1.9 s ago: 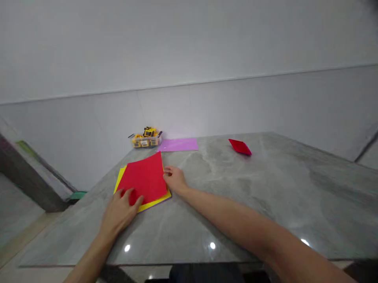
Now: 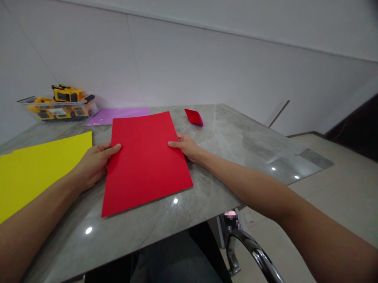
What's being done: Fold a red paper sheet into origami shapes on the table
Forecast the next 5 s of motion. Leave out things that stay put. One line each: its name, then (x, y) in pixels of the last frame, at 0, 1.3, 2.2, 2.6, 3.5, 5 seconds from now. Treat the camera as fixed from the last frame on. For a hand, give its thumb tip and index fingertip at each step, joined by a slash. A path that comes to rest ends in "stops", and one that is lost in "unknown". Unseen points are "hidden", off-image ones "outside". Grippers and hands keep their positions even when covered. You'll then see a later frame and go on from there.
large red paper sheet: (145, 161) (161, 142) (156, 151) (153, 162) (162, 167) (152, 167)
left hand: (122, 151)/(128, 145) (121, 147)/(120, 144) (117, 155)/(119, 145) (125, 151)/(128, 140) (132, 148)/(131, 138) (148, 157)/(148, 143)
right hand: (166, 145)/(166, 141) (189, 133)/(189, 124) (167, 159)/(161, 144) (194, 130)/(178, 117) (190, 126)/(178, 114) (239, 226)/(239, 221)

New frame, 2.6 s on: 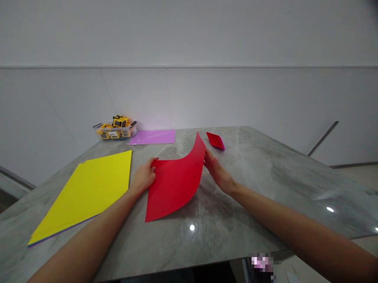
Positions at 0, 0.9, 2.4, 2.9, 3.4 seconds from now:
large red paper sheet: (177, 184) (184, 190) (175, 189) stops
left hand: (153, 169)/(157, 160) (159, 168)/(159, 158) (172, 179)/(173, 165) stops
right hand: (216, 160)/(201, 146) (212, 156)/(201, 143) outside/(275, 279) unknown

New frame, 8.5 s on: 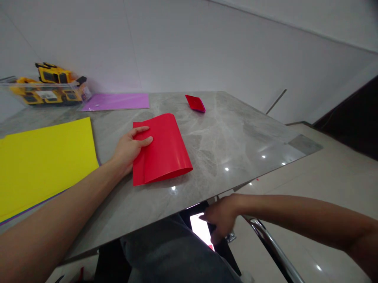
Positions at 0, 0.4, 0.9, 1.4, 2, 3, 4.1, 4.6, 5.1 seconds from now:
large red paper sheet: (162, 149) (153, 144) (165, 142) (175, 146) (173, 150) (175, 149) (174, 150) (176, 159) (171, 149)
smartphone with lit screen: (202, 232) (196, 223) hidden hidden hidden hidden hidden hidden hidden
left hand: (153, 138)/(151, 127) (148, 135)/(140, 124) (146, 160)/(146, 137) (153, 162)/(152, 138) (151, 162)/(151, 136) (151, 161)/(155, 140) (152, 162)/(150, 138) (149, 169)/(152, 143) (149, 152)/(159, 141)
right hand: (229, 264)/(207, 236) (156, 151)/(150, 132) (170, 147)/(161, 141) (174, 148)/(163, 139) (171, 153)/(161, 142) (173, 142)/(165, 132) (171, 143)/(164, 132) (170, 148)/(171, 127) (171, 134)/(174, 118)

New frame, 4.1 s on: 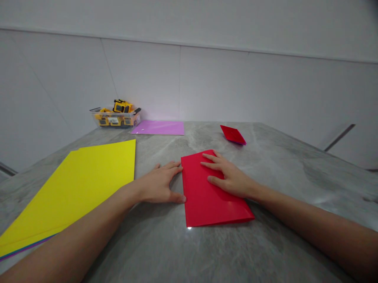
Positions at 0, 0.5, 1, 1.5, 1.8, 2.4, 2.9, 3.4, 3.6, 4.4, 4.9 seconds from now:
large red paper sheet: (211, 189) (216, 203) (210, 188) (206, 190) (191, 149) (203, 172) (250, 185) (209, 182) (204, 181) (211, 193) (210, 193)
left hand: (187, 200)/(185, 168) (183, 210)/(187, 175) (189, 191)/(197, 176) (215, 209)/(217, 186) (167, 152)/(173, 141) (182, 173)/(182, 161) (195, 183)/(195, 172) (191, 186)/(189, 170) (195, 184)/(195, 169) (177, 194)/(183, 178) (179, 194)/(183, 173)
right hand: (209, 179)/(201, 164) (209, 187)/(209, 160) (211, 169)/(213, 150) (210, 171)/(207, 152) (229, 145)/(209, 148) (236, 143)/(221, 146) unknown

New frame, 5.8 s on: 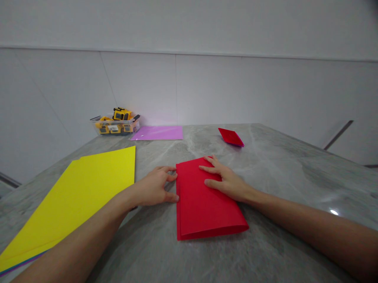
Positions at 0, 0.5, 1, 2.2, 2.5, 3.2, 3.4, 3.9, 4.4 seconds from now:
left hand: (179, 200)/(182, 180) (185, 195)/(182, 173) (181, 198)/(181, 175) (173, 191)/(172, 169) stops
right hand: (204, 183)/(199, 168) (202, 187)/(196, 169) (206, 195)/(198, 174) (204, 199)/(194, 176) stops

